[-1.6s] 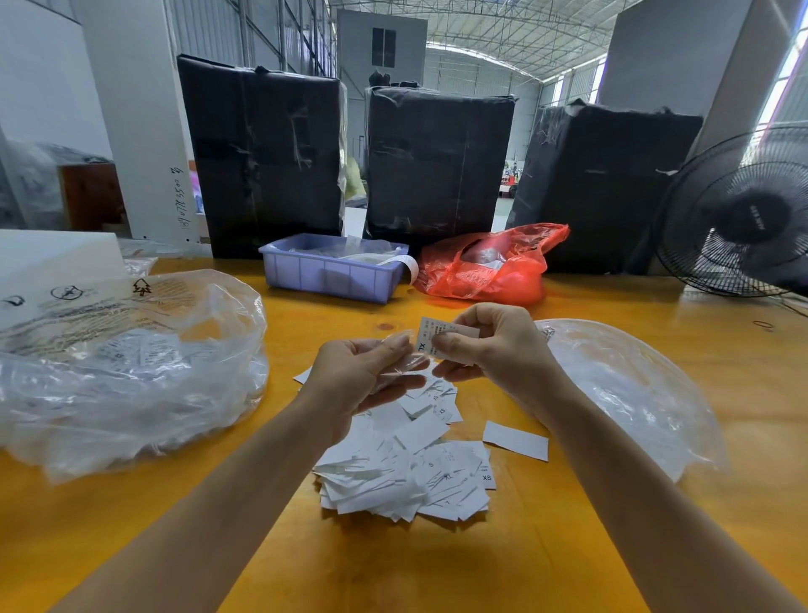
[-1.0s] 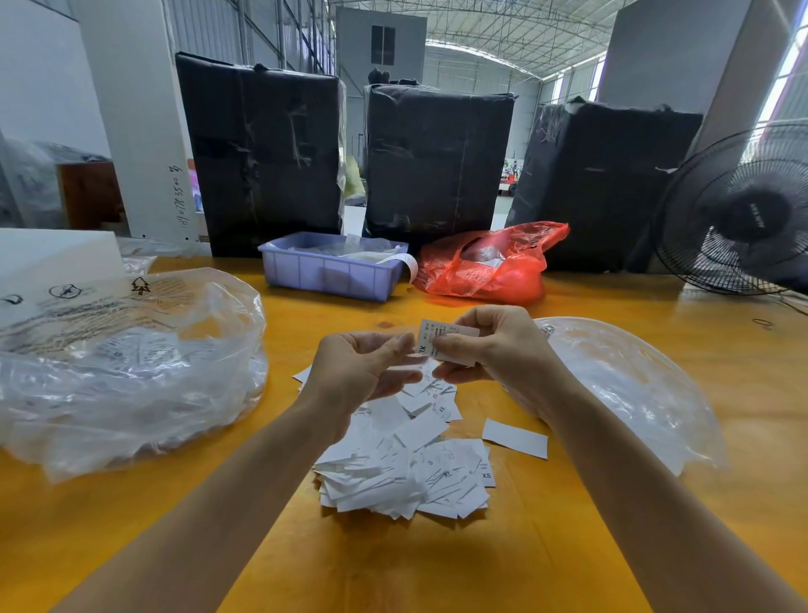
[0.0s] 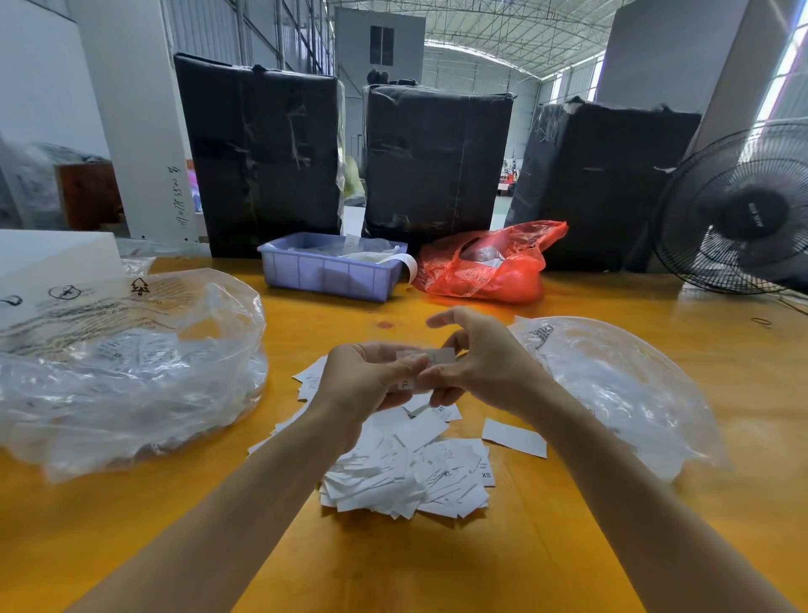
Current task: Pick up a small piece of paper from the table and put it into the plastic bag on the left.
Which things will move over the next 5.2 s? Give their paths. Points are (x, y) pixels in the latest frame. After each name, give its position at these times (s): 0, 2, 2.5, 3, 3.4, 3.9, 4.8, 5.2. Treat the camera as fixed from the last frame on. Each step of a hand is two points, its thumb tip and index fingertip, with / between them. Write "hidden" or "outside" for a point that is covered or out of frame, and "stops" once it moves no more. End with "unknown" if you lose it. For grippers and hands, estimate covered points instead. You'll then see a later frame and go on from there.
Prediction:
small white paper label: (427, 364) (152, 347) hidden hidden hidden hidden hidden hidden
small clear plastic sleeve: (423, 365) (152, 347) hidden hidden hidden hidden hidden hidden
small clear plastic sleeve: hidden hidden hidden hidden (511, 298) (415, 358) (383, 344) (385, 347)
left hand: (427, 353)/(425, 353) (115, 328)/(122, 336) unknown

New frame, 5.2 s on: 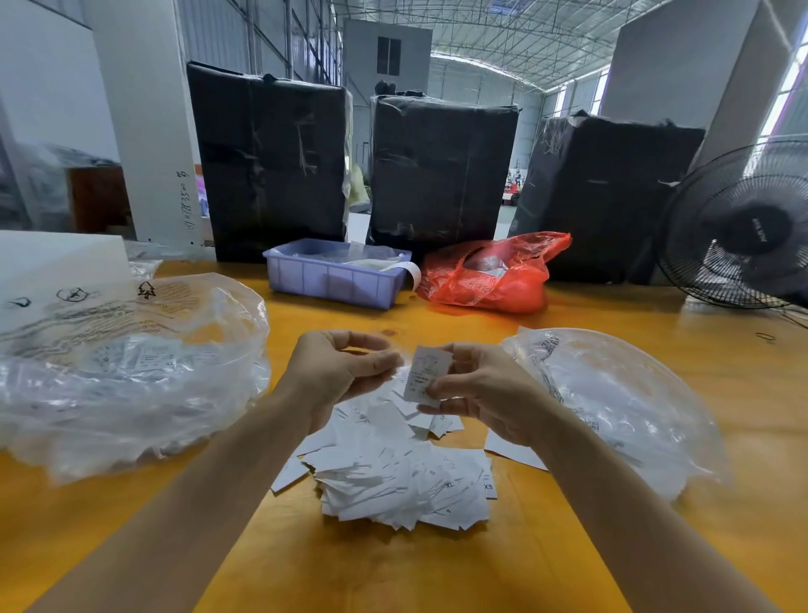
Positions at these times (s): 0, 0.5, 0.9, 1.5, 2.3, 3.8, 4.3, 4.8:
small white paper label: (427, 375) (459, 322) (453, 328) (425, 372) (456, 320) (450, 335) (449, 339) (432, 367)
small clear plastic sleeve: (390, 355) (393, 355) (399, 356) (393, 339) (399, 347) (405, 359) (404, 356) (418, 367)
left hand: (399, 358)/(389, 349) (423, 366)/(407, 347) (431, 372)/(409, 349) (394, 332)/(389, 334) (427, 355)/(409, 338) (430, 360)/(415, 348) (422, 352)/(414, 346) (419, 349)/(421, 353)
right hand: (425, 392)/(417, 367) (451, 322)/(454, 315) (453, 326)/(444, 301) (416, 371)/(419, 377) (440, 328)/(450, 299) (445, 323)/(451, 323) (443, 327)/(452, 328) (433, 351)/(430, 351)

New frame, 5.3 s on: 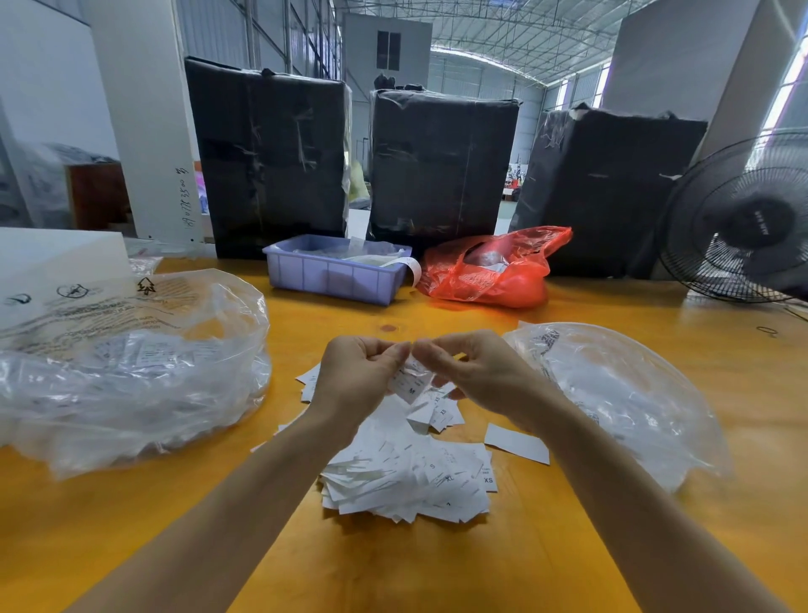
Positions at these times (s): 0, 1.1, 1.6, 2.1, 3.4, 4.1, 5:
small white paper label: hidden hidden hidden hidden hidden (423, 360) (450, 340)
small clear plastic sleeve: hidden hidden hidden hidden (416, 355) (378, 347) (403, 353)

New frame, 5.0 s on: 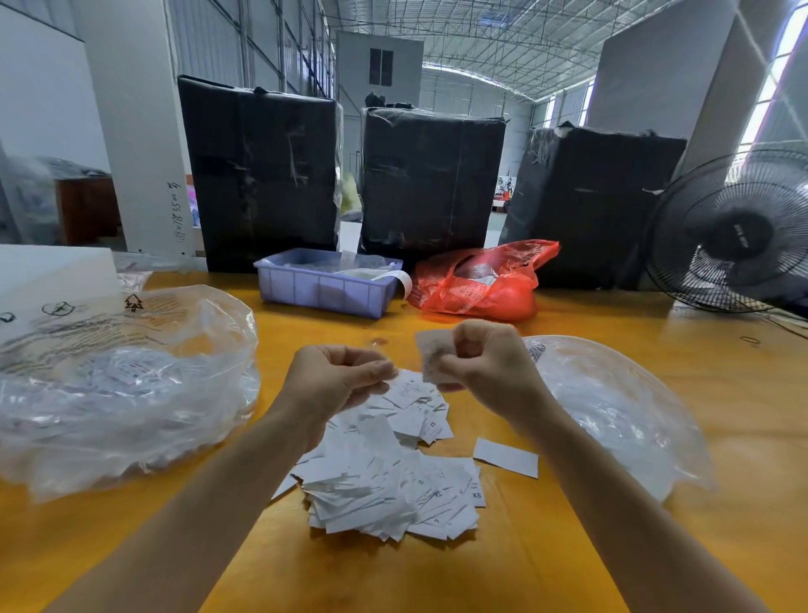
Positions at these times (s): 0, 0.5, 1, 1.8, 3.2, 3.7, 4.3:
small clear plastic sleeve: (390, 368) (388, 361) (392, 371) (395, 370) (395, 390) (397, 372) (396, 369)
left hand: (395, 364)/(387, 361) (414, 377)/(397, 362) (419, 374)/(402, 364) (405, 362)/(402, 364) (401, 349)/(419, 367) (421, 379)/(412, 367) (415, 374)/(403, 365)
right hand: (434, 358)/(438, 358) (437, 329)/(447, 332) (428, 331)/(442, 331) (425, 349)/(437, 349) (422, 347)/(435, 346) (432, 335)/(447, 335) (428, 348)/(441, 347)

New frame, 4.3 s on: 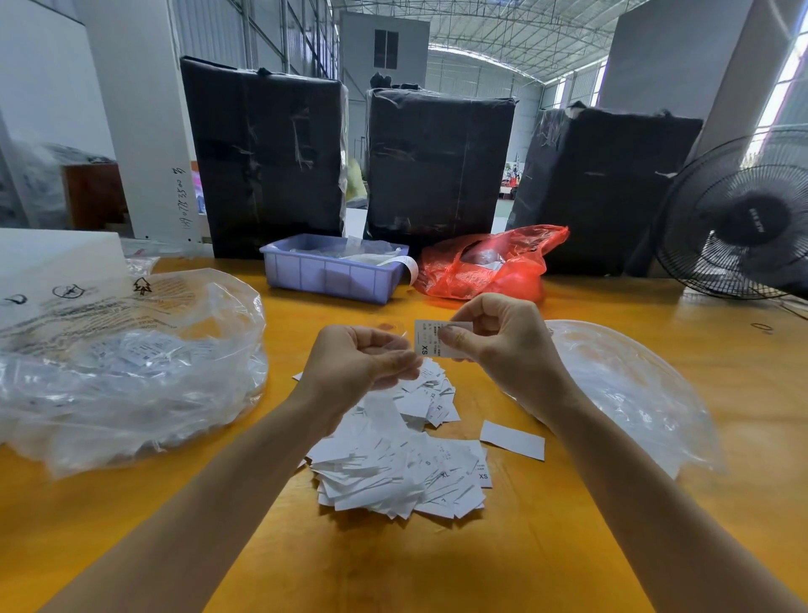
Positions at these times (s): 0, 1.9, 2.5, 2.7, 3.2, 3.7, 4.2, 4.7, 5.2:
small white paper label: (442, 339) (260, 304) hidden hidden hidden hidden hidden hidden hidden
small clear plastic sleeve: (404, 351) (262, 303) hidden hidden hidden hidden hidden hidden hidden
small white paper label: hidden hidden hidden hidden hidden hidden (424, 361) (412, 343) (453, 328)
small clear plastic sleeve: hidden hidden hidden hidden (475, 304) (382, 353) (378, 349) (394, 357) (404, 360)
left hand: (422, 356)/(411, 347) (252, 297)/(248, 302) unknown
right hand: (436, 331)/(449, 329) (496, 329)/(500, 320) (581, 379)/(583, 388) (608, 380)/(615, 391) (477, 312)/(469, 315) (431, 408)/(407, 380) (439, 373)/(432, 373) (412, 351)/(412, 341) (439, 330)/(443, 322)

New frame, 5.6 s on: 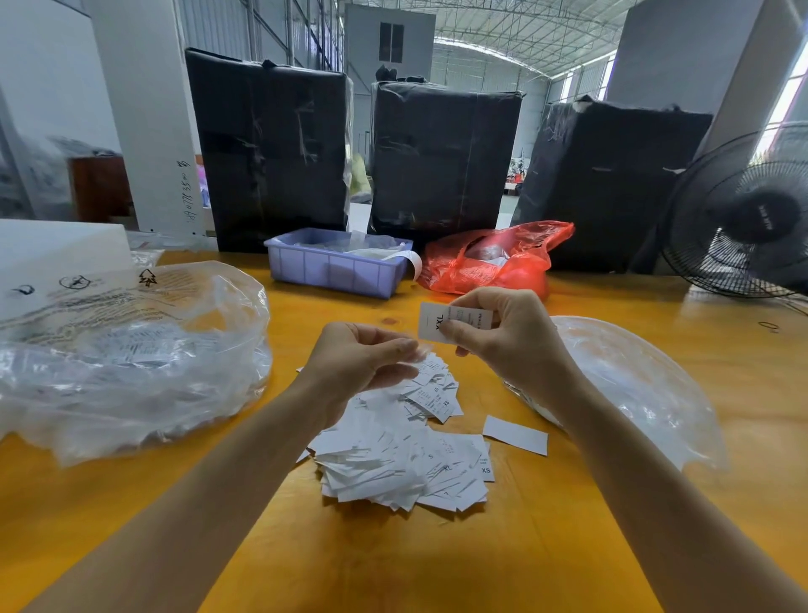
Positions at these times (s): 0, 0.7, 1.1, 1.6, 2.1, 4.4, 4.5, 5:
small white paper label: (454, 324) (450, 336) (456, 327) (455, 331) (438, 373) hidden hidden hidden
small clear plastic sleeve: (409, 354) (407, 352) (404, 364) (403, 363) (426, 377) hidden hidden hidden
small clear plastic sleeve: hidden hidden hidden hidden hidden (527, 285) (474, 297) (416, 348)
left hand: (421, 341)/(420, 344) (417, 336)/(420, 342) (422, 342)/(429, 349) (421, 341)/(424, 345) (438, 363)/(439, 366) (363, 258)/(349, 264) (429, 293)/(424, 315) (418, 351)/(417, 359)
right hand: (438, 323)/(443, 315) (437, 335)/(441, 330) (443, 327)/(448, 323) (441, 330)/(446, 329) (433, 382)/(411, 341) (530, 293)/(519, 298) (476, 310)/(465, 319) (423, 360)/(414, 317)

